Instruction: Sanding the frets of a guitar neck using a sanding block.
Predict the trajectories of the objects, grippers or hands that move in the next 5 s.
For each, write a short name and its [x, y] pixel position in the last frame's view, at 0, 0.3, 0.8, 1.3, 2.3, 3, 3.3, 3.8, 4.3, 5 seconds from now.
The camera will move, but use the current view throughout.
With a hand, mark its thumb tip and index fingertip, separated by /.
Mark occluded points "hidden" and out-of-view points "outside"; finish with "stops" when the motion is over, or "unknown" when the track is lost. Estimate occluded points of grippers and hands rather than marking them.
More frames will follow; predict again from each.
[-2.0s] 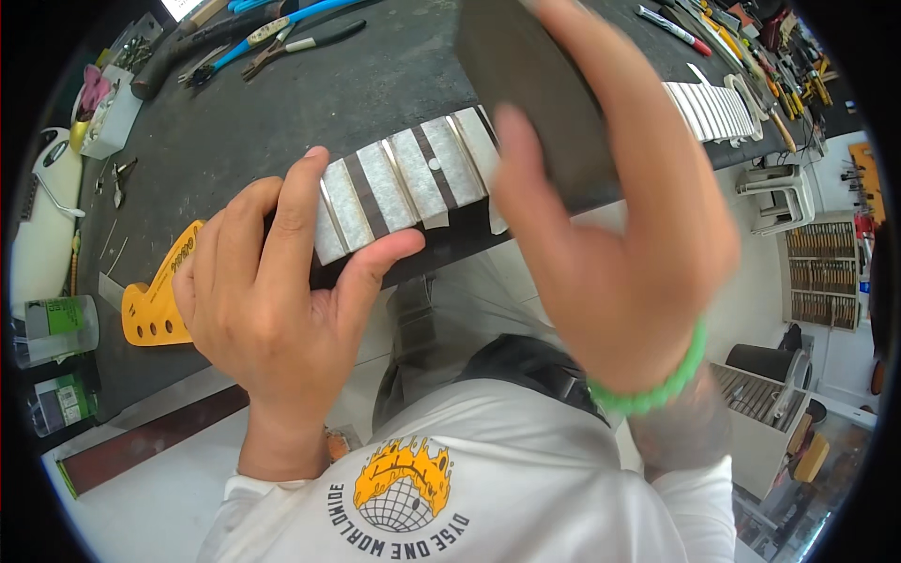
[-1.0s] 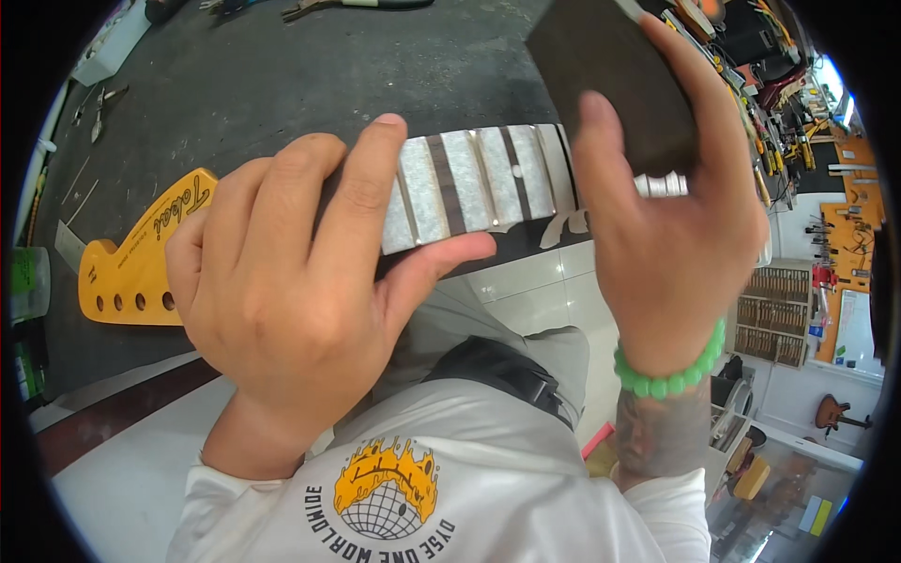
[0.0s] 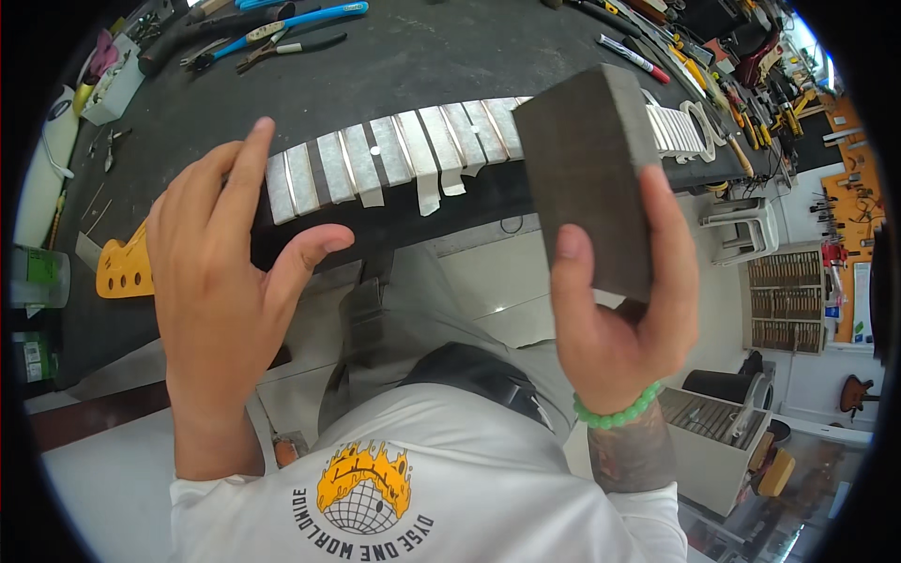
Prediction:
dark gray sanding block: [591, 180] [561, 175] [497, 58] [504, 67] [523, 79] [568, 196] [542, 136] [565, 208] [567, 180] [527, 98]
taped guitar neck with yellow headstock: [415, 145] [411, 145] [421, 153] [418, 153] [427, 145] [436, 147] [428, 144] [439, 153] [435, 140] [430, 157]
left hand: [340, 230]/[275, 123] [362, 214]/[310, 118] [350, 209]/[309, 134] [338, 214]/[305, 136] [343, 209]/[314, 132] [343, 214]/[316, 130] [344, 214]/[313, 131] [348, 212]/[317, 133] [346, 202]/[320, 125] [340, 216]/[311, 138]
right hand: [568, 230]/[641, 169] [536, 229]/[604, 153] [494, 95]/outside [492, 102]/[513, 11] [518, 114]/[531, 8] [548, 215]/[588, 120] [533, 178]/[558, 67] [547, 222]/[581, 140] [543, 203]/[583, 113] [520, 164]/[587, 65]

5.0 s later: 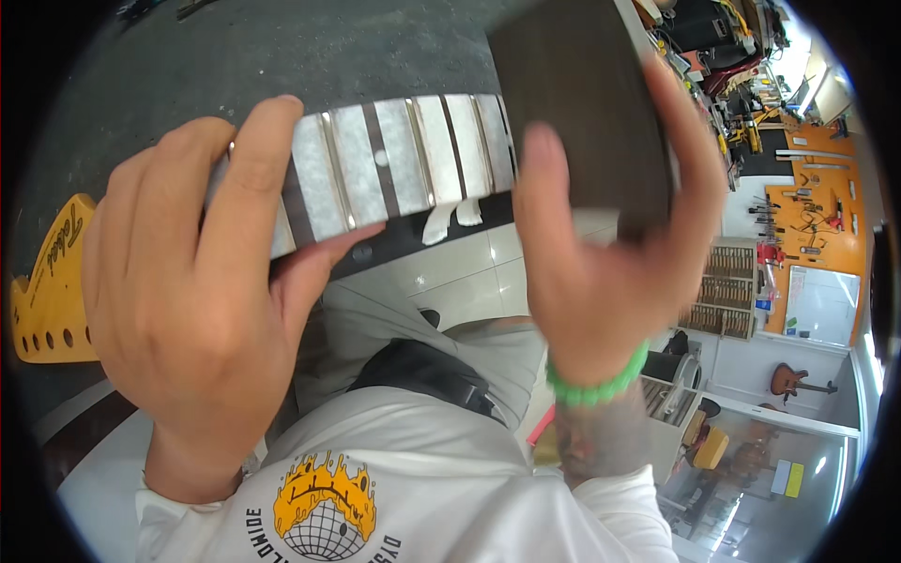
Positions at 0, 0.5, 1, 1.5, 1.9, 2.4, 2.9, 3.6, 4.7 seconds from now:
dark gray sanding block: [584, 110] [592, 158] [593, 238] [600, 281] [589, 246] [615, 316] [604, 186] [642, 139] [557, 77]
taped guitar neck with yellow headstock: [434, 151] [416, 157] [404, 169] [410, 186] [402, 178] [423, 164] [390, 149] [370, 172] [396, 102]
left hand: [299, 217]/[272, 108] [297, 225]/[267, 115] [295, 232]/[263, 121] [312, 246]/[266, 136] [301, 238]/[261, 134] [317, 222]/[285, 113] [298, 211]/[264, 118] [274, 253]/[235, 130] [324, 171]/[280, 79]
right hand: [546, 179]/[677, 107] [535, 177]/[659, 118] [529, 259]/[644, 210] [533, 291]/[673, 256] [536, 259]/[622, 211] [573, 333]/[686, 309] [559, 261]/[649, 180] [597, 280]/[683, 53] [534, 162]/outside

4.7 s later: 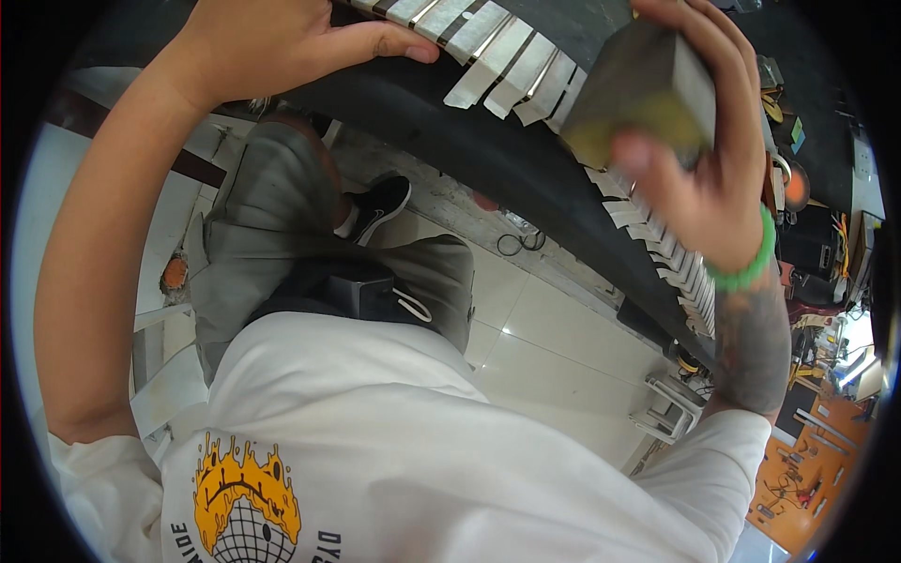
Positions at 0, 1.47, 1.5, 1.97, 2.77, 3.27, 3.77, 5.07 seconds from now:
dark gray sanding block: [641, 96] [647, 107] [649, 89] [622, 141] [621, 148] [613, 162] [640, 116] [664, 139]
taped guitar neck with yellow headstock: [500, 49] [492, 54] [491, 52] [489, 48] [478, 49] [477, 52] hidden [507, 62]
left hand: [409, 56]/outside [404, 68]/outside [402, 66]/outside [397, 66]/outside [379, 43]/outside [384, 47]/outside unknown
right hand: [579, 164]/[648, 18] [595, 127]/[662, 16] [598, 145]/[660, 18] [557, 183]/[637, 27] [580, 200]/[652, 32] [546, 243]/[621, 66] [579, 185]/[626, 32] [574, 190]/[720, 73]

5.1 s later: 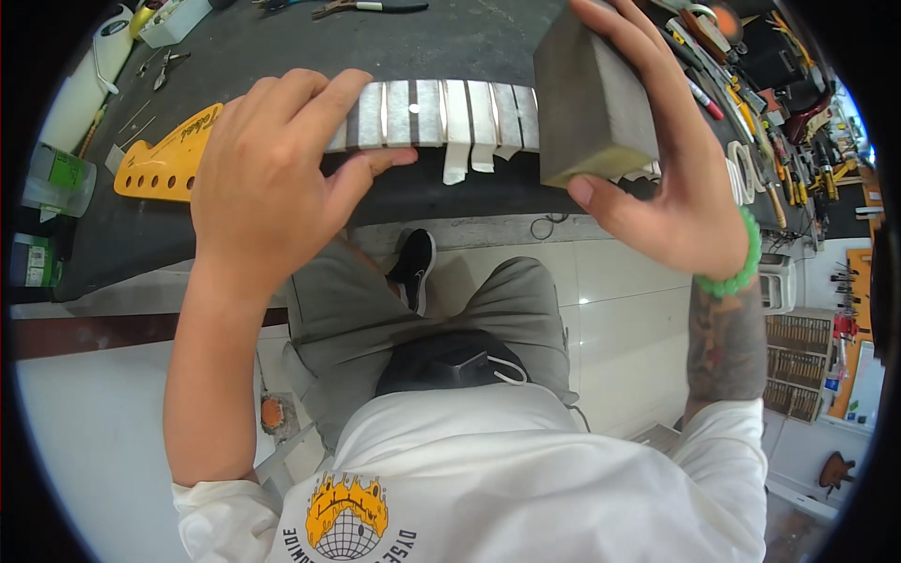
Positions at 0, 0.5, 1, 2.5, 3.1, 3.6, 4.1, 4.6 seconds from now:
dark gray sanding block: [591, 99] [608, 116] [586, 157] [559, 73] [604, 218] [595, 223] [593, 221] [683, 210]
taped guitar neck with yellow headstock: [456, 113] [473, 115] [464, 114] [454, 132] [471, 133] [459, 133] [454, 129] [431, 119]
left hand: [375, 148]/[361, 75] [376, 147]/[366, 72] [374, 150]/[360, 79] [361, 172]/[346, 87] [376, 168]/[363, 78] [371, 164]/[355, 81] [369, 158]/[360, 77] [355, 165]/[335, 81]
right hand: [559, 173]/[592, 20] [570, 161]/[665, 81] [553, 177]/[628, 123] [536, 104]/[585, 27] [559, 231]/[619, 162] [552, 234]/[627, 177] [562, 235]/[625, 168] [666, 240]/[749, 196]

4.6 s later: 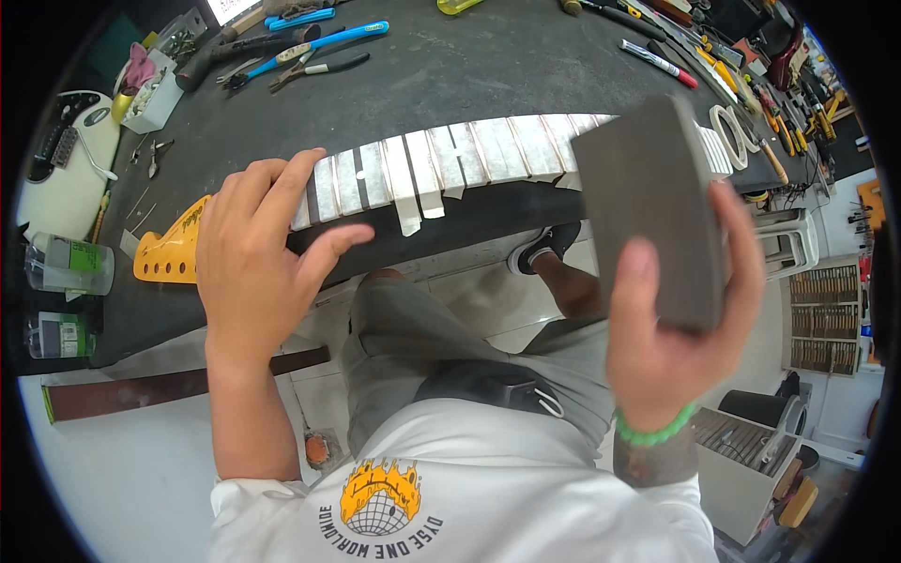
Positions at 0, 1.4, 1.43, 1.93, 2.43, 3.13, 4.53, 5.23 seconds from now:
dark gray sanding block: [652, 211] [530, 188] [550, 235] [555, 232] [559, 231] [523, 90] [508, 103] [629, 202]
taped guitar neck with yellow headstock: [401, 166] [428, 168] [440, 164] [455, 166] [459, 165] [452, 163] [443, 162] [426, 171]
left hand: [343, 223]/[307, 151] [426, 194]/[386, 138] [431, 193]/[390, 137] [434, 204]/[390, 144] [437, 202]/[391, 142] [434, 197]/[389, 137] [432, 203]/[388, 140] [425, 202]/[386, 135]
right hand: [640, 246]/[724, 178] [529, 218]/[565, 128] [533, 238]/[578, 148] [535, 248]/[601, 151] [542, 254]/[603, 159] [524, 125]/[564, 19] [508, 135]/[516, 42] [614, 223]/[698, 153]

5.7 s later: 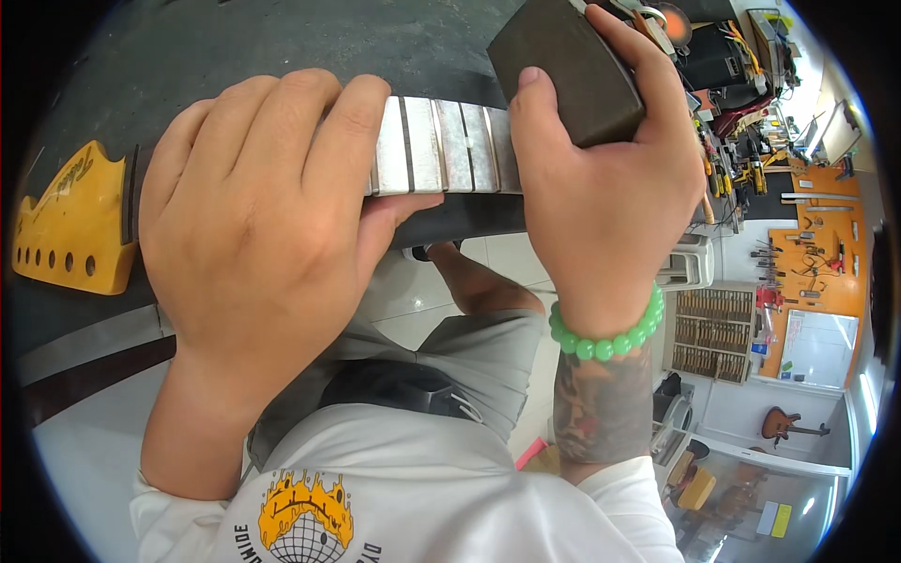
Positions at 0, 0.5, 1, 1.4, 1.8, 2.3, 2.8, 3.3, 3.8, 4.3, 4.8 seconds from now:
dark gray sanding block: [569, 70] [569, 74] [564, 73] [569, 82] [587, 130] [572, 87] [573, 76] [559, 67] [577, 86] [592, 146] [604, 193]
taped guitar neck with yellow headstock: [398, 145] [397, 154] [401, 164] [420, 166] [415, 163] [415, 145] [424, 155] [420, 148] [423, 149] stops
left hand: [380, 180]/[366, 85] [385, 191]/[352, 93] [398, 198]/[347, 99] [418, 197]/[366, 105] [410, 193]/[371, 101] [400, 184]/[377, 94] [411, 193]/[381, 99] [406, 188]/[381, 96] [413, 191]/[383, 94] stops
right hand: [537, 95]/[614, 25] [548, 97]/[632, 40] [537, 109]/[621, 44] [544, 106]/[610, 47] [555, 161]/[634, 100] [548, 111]/[618, 53] [548, 99]/[615, 44] [550, 97]/[611, 41] [540, 124]/[599, 61] [559, 154]/[647, 103] [571, 175]/[660, 133]

